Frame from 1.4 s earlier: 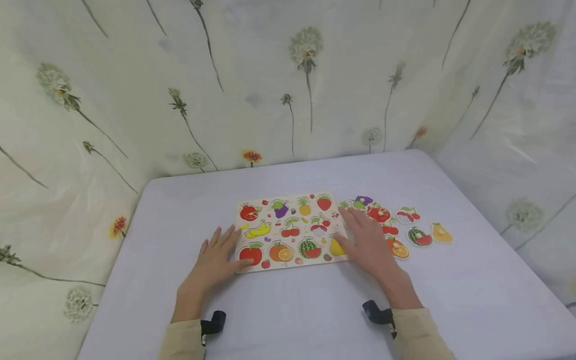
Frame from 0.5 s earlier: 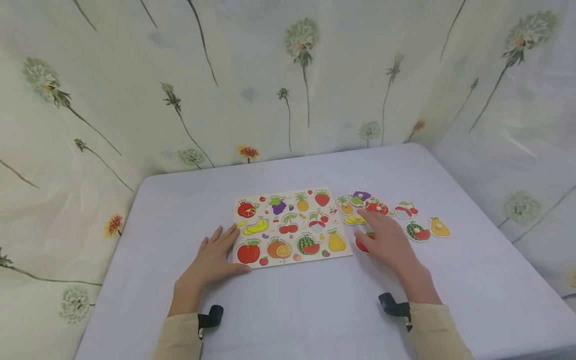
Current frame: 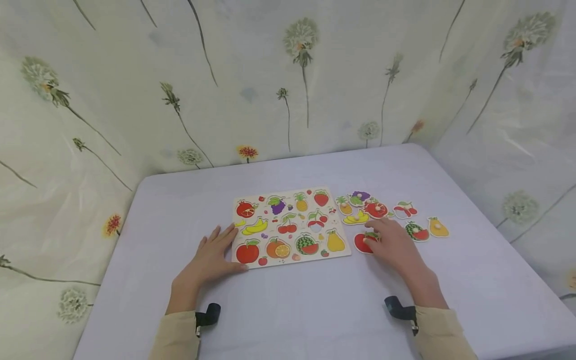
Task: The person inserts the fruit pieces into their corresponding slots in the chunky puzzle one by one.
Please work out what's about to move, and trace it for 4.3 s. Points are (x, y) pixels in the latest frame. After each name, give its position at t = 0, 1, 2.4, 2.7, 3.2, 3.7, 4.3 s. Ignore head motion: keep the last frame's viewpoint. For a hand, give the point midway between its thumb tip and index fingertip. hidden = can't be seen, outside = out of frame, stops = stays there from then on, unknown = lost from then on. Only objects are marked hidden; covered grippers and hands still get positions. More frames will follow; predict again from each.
red apple puzzle piece: (365, 242) (365, 242) (318, 235) (304, 238) (284, 239) (266, 245) (247, 251)
right hand: (373, 232) (368, 240) (325, 234) (312, 237) (292, 240) (274, 244) (259, 248)

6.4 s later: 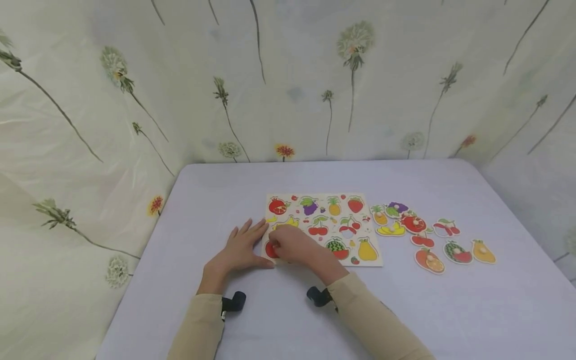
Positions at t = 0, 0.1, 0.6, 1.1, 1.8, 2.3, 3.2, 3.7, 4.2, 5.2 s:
orange fruit puzzle piece: (429, 260) (429, 260) (429, 260) (429, 260) (429, 260) (429, 260) (429, 260) (432, 261) (430, 258) (387, 243)
right hand: (283, 246) (284, 246) (292, 245) (314, 239) (360, 237) (384, 238) (428, 252) (434, 257) (431, 255) (389, 242)

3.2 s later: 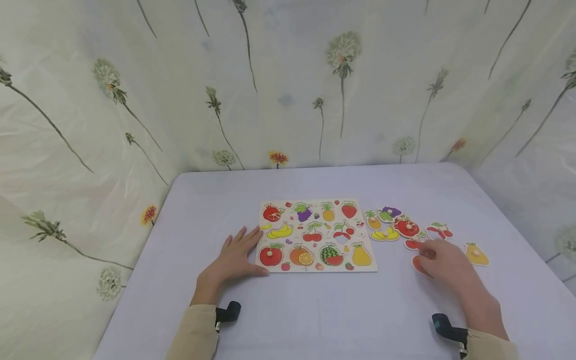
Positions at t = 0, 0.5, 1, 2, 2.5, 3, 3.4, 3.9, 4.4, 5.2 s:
orange fruit puzzle piece: (425, 264) (425, 264) (423, 261) (380, 247) (354, 243) (334, 242) (323, 245) (308, 251) (304, 254) (301, 255)
right hand: (422, 255) (429, 260) (425, 258) (382, 246) (358, 241) (339, 242) (328, 244) (315, 249) (309, 252) (306, 254)

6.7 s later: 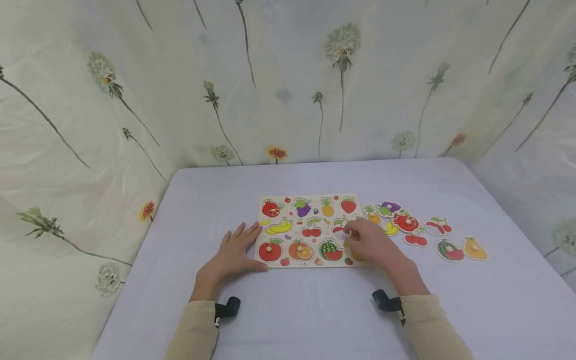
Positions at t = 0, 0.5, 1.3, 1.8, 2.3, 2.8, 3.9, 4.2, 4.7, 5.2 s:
watermelon puzzle piece: (450, 251) (450, 251) (450, 251) (450, 251) (450, 251) (451, 250) (425, 243) (415, 240) (394, 237) (378, 238)
right hand: (353, 236) (379, 235) (409, 236) (431, 238) (447, 242) (452, 249) (425, 241) (416, 238) (394, 236) (380, 237)

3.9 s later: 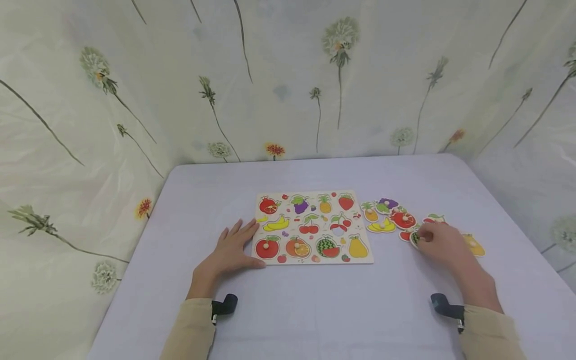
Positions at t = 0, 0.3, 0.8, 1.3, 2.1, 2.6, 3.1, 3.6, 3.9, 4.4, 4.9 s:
watermelon puzzle piece: (422, 240) (412, 237) (391, 235) (376, 236) (349, 241) (333, 246) (329, 248) stops
right hand: (423, 238) (413, 235) (392, 233) (378, 234) (352, 238) (338, 244) (332, 246) (330, 245) (330, 246) (339, 242) (363, 236)

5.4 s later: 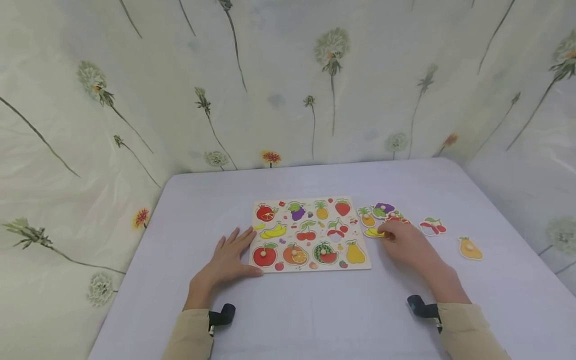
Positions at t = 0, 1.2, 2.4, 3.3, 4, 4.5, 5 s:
yellow pear puzzle piece: (470, 249) hidden (467, 249) (441, 242) (408, 243) (387, 244) (371, 246)
right hand: (387, 234) (454, 235) (468, 246) (440, 239) (408, 242) (389, 243) (373, 245)

